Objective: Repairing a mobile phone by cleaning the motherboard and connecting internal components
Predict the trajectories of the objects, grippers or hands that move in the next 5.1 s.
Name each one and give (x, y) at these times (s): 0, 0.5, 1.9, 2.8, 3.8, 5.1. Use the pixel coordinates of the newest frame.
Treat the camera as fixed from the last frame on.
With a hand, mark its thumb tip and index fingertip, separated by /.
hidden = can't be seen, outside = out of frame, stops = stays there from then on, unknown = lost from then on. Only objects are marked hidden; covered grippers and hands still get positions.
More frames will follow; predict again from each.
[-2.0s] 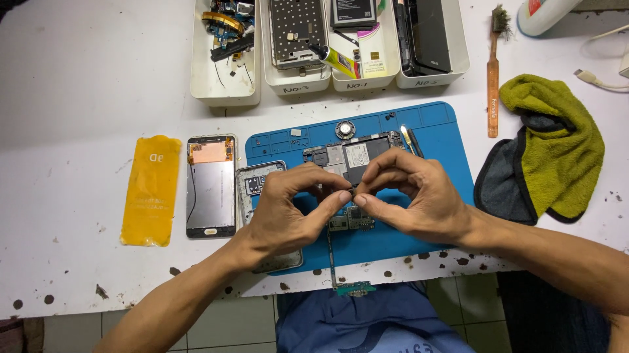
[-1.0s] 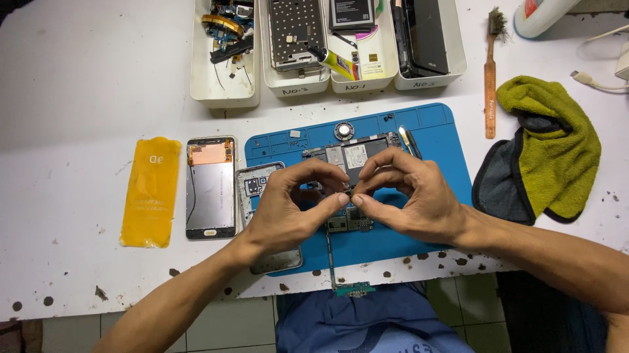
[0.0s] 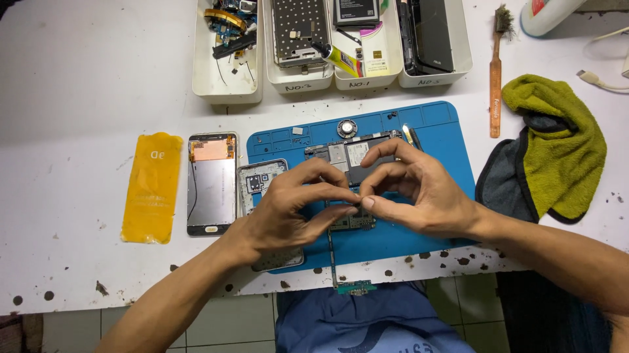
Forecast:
tiny phone camera module: (358, 205) (359, 190) stops
left hand: (351, 202)/(361, 199) (340, 180)/(351, 180) (349, 191)/(351, 197) (342, 187)/(355, 196) (353, 200)/(354, 175) (352, 198)/(347, 171)
right hand: (368, 205)/(361, 165) (371, 193)/(377, 157) (368, 193)/(387, 178) (363, 193)/(377, 184) (362, 196)/(377, 191) (364, 191)/(369, 178)

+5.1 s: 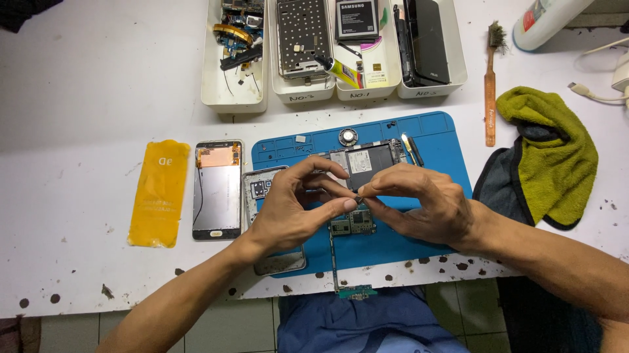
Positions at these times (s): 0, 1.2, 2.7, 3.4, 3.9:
left hand: (353, 202)/(349, 177) (342, 200)/(355, 181) (350, 199)/(353, 179) (337, 192)/(348, 178) (351, 207)/(359, 205)
right hand: (365, 196)/(370, 184) (366, 199)/(359, 175) (358, 200)/(358, 202) (362, 197)/(366, 199) (363, 206)/(364, 207)

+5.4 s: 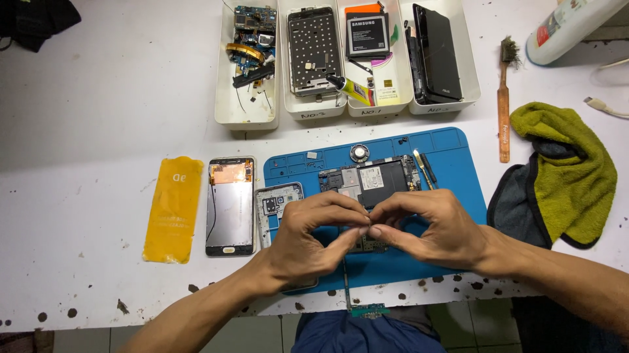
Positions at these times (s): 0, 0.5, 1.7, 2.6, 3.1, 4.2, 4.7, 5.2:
tiny phone camera module: (368, 227) (370, 228) (372, 219) (371, 217) (369, 213) (369, 216) (377, 211) (374, 219)
left hand: (363, 223)/(373, 223) (365, 227)/(357, 204) (365, 223)/(372, 222) (367, 220)/(376, 215) (362, 213)/(373, 203) (361, 219)/(368, 195) (351, 209)/(360, 199) (367, 223)/(375, 218)
right hand: (374, 222)/(367, 216) (373, 235)/(368, 234) (374, 221)/(373, 223) (379, 214)/(370, 213) (377, 215)/(371, 214) (375, 223)/(371, 228) (383, 209)/(373, 214) (375, 215)/(373, 226)

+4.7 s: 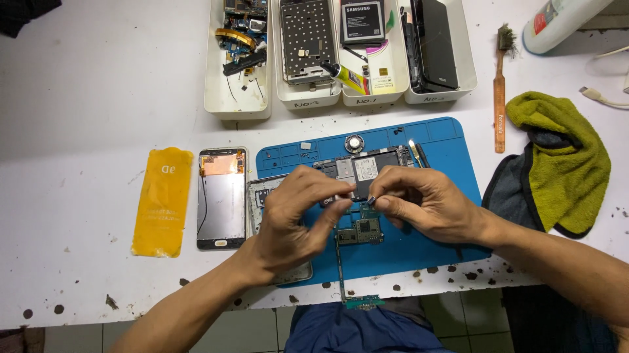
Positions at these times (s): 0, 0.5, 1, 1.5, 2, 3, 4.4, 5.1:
tiny phone camera module: (372, 201) (370, 209) (379, 220) (377, 220) (378, 210) (369, 207) (369, 205) (365, 204)
left hand: (346, 199)/(356, 188) (362, 213)/(371, 207) (344, 193)/(356, 175) (343, 194)/(358, 180) (363, 217)/(371, 200) (360, 212)/(368, 195) (343, 197)/(357, 179) (362, 210)/(366, 195)
right hand: (378, 199)/(369, 204) (371, 205)/(368, 216) (380, 211)/(375, 224) (381, 216)/(379, 219) (389, 209)/(383, 215) (378, 206)/(373, 206) stops

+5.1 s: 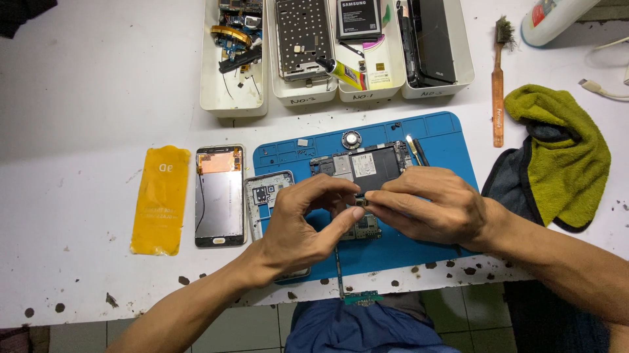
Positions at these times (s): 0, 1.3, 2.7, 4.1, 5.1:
right hand: (375, 199)/(366, 199) (368, 188)/(364, 198) (369, 191)/(368, 202) (368, 198)/(362, 192) (370, 193)/(365, 201)

